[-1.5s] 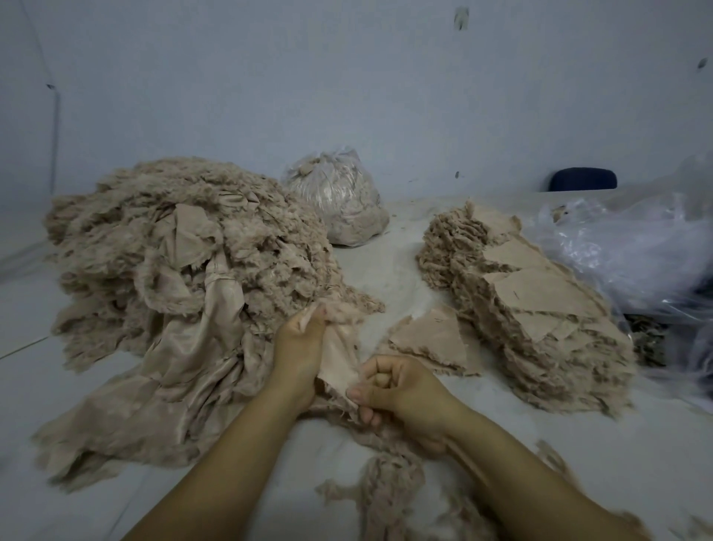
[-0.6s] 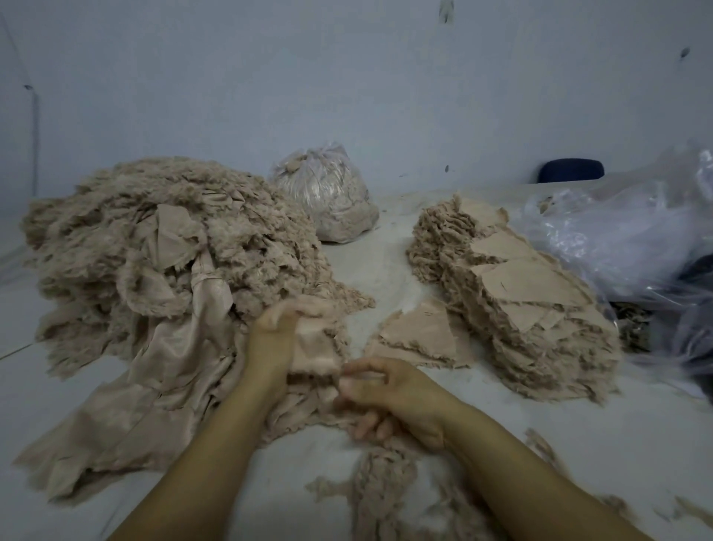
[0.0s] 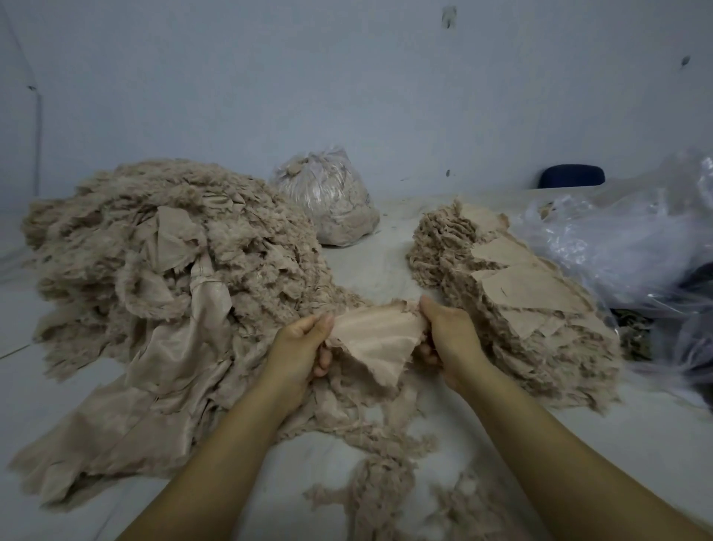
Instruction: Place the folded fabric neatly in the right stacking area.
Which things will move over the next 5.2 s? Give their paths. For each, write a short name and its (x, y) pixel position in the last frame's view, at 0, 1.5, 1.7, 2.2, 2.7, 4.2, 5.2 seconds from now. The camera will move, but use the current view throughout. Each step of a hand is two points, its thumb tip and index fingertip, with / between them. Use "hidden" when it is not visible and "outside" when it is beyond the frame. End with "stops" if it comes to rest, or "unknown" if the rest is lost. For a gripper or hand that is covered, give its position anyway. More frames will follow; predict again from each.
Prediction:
beige triangular fabric piece: (379, 340) (404, 337) (407, 338) (398, 351) stops
beige triangular fabric piece: hidden hidden hidden hidden outside (344, 354) (344, 357)
long sheet of joined beige satin pieces: (139, 396) (139, 396) (139, 396) (151, 383) (164, 403) stops
frayed beige fabric strip: (379, 474) (379, 474) (379, 474) (374, 515) (442, 531) (417, 466) (417, 466)
left hand: (332, 318)/(343, 318) (351, 356)/(351, 361) (340, 389)/(350, 389) (263, 423)/(257, 428) (328, 500)/(294, 521) (341, 336)/(351, 341) (349, 337)/(352, 344)
right hand: (418, 297)/(418, 328) (367, 364)/(392, 329) (371, 357)/(394, 326) (328, 431)/(333, 414) (423, 468)/(432, 473) (360, 370)/(358, 357) (343, 370)/(346, 370)

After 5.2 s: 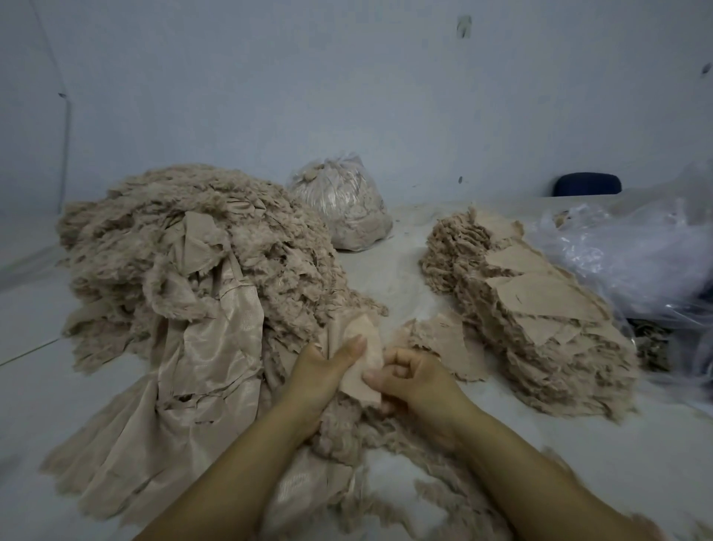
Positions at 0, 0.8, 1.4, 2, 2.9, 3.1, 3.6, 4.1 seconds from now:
beige triangular fabric piece: (361, 359) (419, 336) (432, 339) (432, 339) (432, 339) (432, 339) hidden hidden
beige triangular fabric piece: hidden hidden (350, 386) (356, 365) (368, 396) (366, 399) (404, 341) (408, 349)
long sheet of joined beige satin pieces: (189, 402) (189, 398) (188, 397) (188, 397) (192, 400) (193, 397) (194, 397) (194, 384)
left hand: (366, 340)/(368, 347) (340, 331)/(353, 346) (348, 338)/(349, 319) (348, 375)/(360, 369) (366, 343)/(377, 356) (367, 349)/(380, 362) (335, 330)/(344, 349) (332, 391)/(332, 397)
right hand: (360, 371)/(363, 372) (435, 308)/(444, 302) (354, 360)/(365, 371) (363, 372)/(369, 333) (392, 345)/(371, 358) (378, 345)/(378, 361) (440, 289)/(436, 315) (307, 412)/(334, 421)

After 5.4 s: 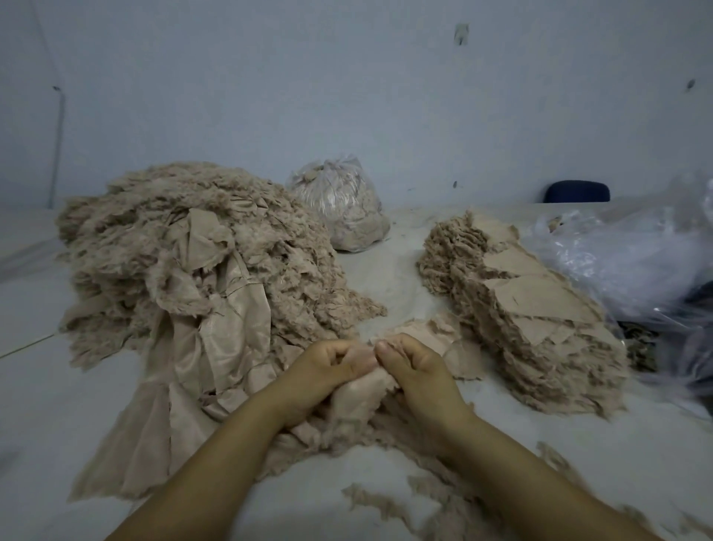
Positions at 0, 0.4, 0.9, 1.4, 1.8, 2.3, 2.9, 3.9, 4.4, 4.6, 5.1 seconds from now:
beige triangular fabric piece: (359, 393) (314, 363) (327, 373) (351, 381) (378, 339) (411, 335) stops
beige triangular fabric piece: hidden hidden hidden hidden hidden hidden (352, 396) (377, 395) (380, 397) (378, 425) (382, 386)
long sheet of joined beige satin pieces: (206, 385) (206, 385) (207, 389) (209, 387) (204, 384) (213, 371) (222, 387) (225, 388) (226, 395) (226, 396) (219, 392)
frayed beige fabric strip: (440, 474) (428, 457) (443, 497) (447, 481) (447, 481) (455, 502) (419, 483) stops
left hand: (374, 355)/(381, 352) (315, 309)/(323, 326) (319, 320)/(328, 333) (359, 333)/(365, 351) (339, 325)/(344, 339) (301, 405)/(317, 389) (336, 353)/(347, 353) (363, 370)/(363, 341) (368, 362)/(348, 386) (377, 371)/(366, 404) (315, 319)/(311, 364)
right hand: (375, 344)/(382, 364) (376, 388)/(381, 401) (337, 413)/(332, 393) (353, 359)/(371, 347) (408, 304)/(407, 325) (356, 437)/(352, 436) (369, 405)/(374, 403) (383, 355)/(381, 368) (380, 349)/(394, 363) (345, 400)/(356, 374) (389, 342)/(393, 357)

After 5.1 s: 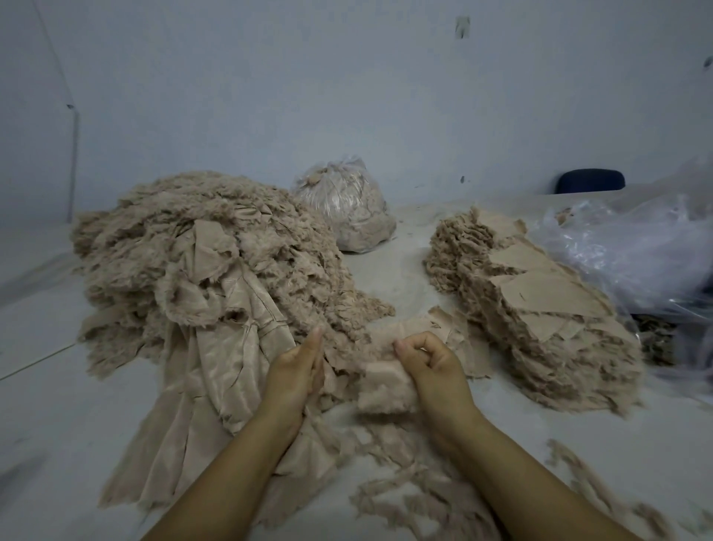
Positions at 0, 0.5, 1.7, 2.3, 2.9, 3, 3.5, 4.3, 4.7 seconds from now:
beige triangular fabric piece: (385, 386) (381, 403) (370, 369) (371, 351) (405, 337) (418, 333) stops
beige triangular fabric piece: hidden hidden hidden hidden hidden hidden (334, 407) (377, 394) (372, 381)
left hand: (319, 322)/(317, 366) (391, 418)/(388, 393) (366, 363)/(368, 363) (354, 366)/(330, 327) (324, 376)/(345, 379) (322, 390)/(338, 390) (335, 343)/(330, 366) (348, 383)/(338, 400) (352, 356)/(336, 378)
right hand: (393, 342)/(398, 357) (382, 348)/(380, 369) (396, 310)/(395, 333) (415, 294)/(410, 317) (423, 327)/(427, 304) (379, 373)/(375, 365) (334, 384)/(351, 405) (394, 352)/(394, 361) (374, 351)/(369, 360)

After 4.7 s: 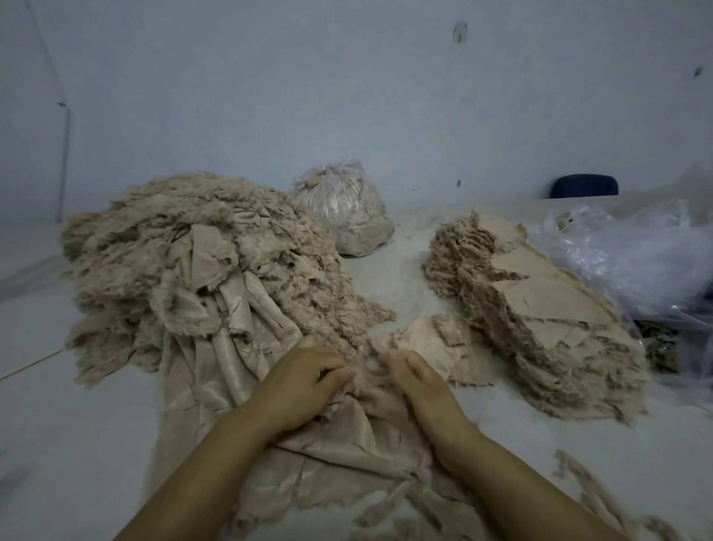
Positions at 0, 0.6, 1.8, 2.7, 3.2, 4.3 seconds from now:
beige triangular fabric piece: (375, 390) (339, 388) (376, 384) (361, 380) (370, 408) (418, 384)
long sheet of joined beige satin pieces: (234, 396) (229, 399) (228, 399) (228, 401) (228, 403) (222, 405)
left hand: (355, 364)/(338, 386) (337, 343)/(320, 373) (355, 341)/(364, 355) (346, 341)/(360, 349) (393, 384)/(386, 395) (339, 339)/(355, 370)
right hand: (377, 359)/(372, 368) (345, 374)/(360, 391) (388, 371)/(389, 368) (359, 386)/(372, 405) (341, 399)/(357, 345) (413, 320)/(409, 338)

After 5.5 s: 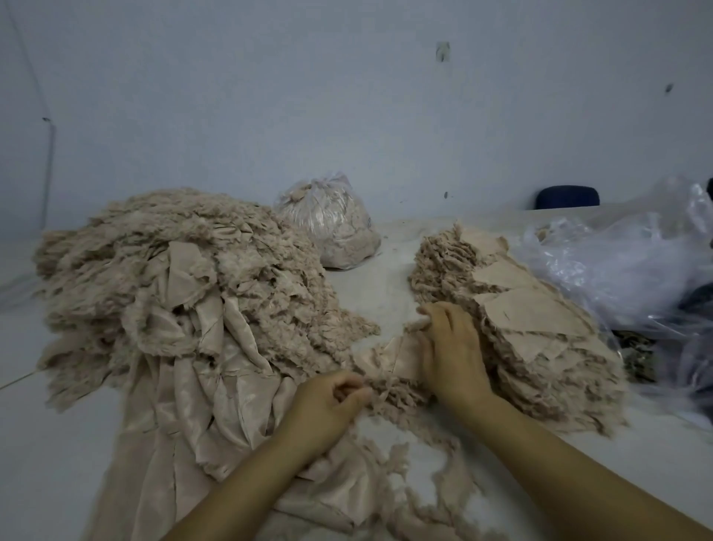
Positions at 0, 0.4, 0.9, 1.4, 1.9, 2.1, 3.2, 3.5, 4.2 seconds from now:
beige triangular fabric piece: (401, 357) (416, 356) (420, 359) (427, 362) stops
beige triangular fabric piece: hidden hidden hidden hidden (315, 465) (328, 423) (365, 417) (346, 400) (323, 401)
long sheet of joined beige satin pieces: (206, 424) (211, 427) (214, 426) (207, 410) (196, 416) (191, 417) (206, 430) (206, 429) (195, 433)
left hand: (370, 388)/(372, 387) (379, 381)/(389, 389) (363, 407)/(372, 415) (346, 424)/(340, 417) (329, 416)/(328, 427) (320, 384)/(321, 392) (359, 373)/(364, 373) (327, 364)/(343, 366) (291, 354)/(306, 354)
right hand: (422, 336)/(420, 315) (392, 352)/(388, 349) (391, 365)/(390, 345) (360, 411)/(354, 371) (313, 415)/(321, 378) (330, 398)/(345, 405) (370, 371)/(359, 374) (342, 394)/(348, 414) (346, 446)/(333, 425)

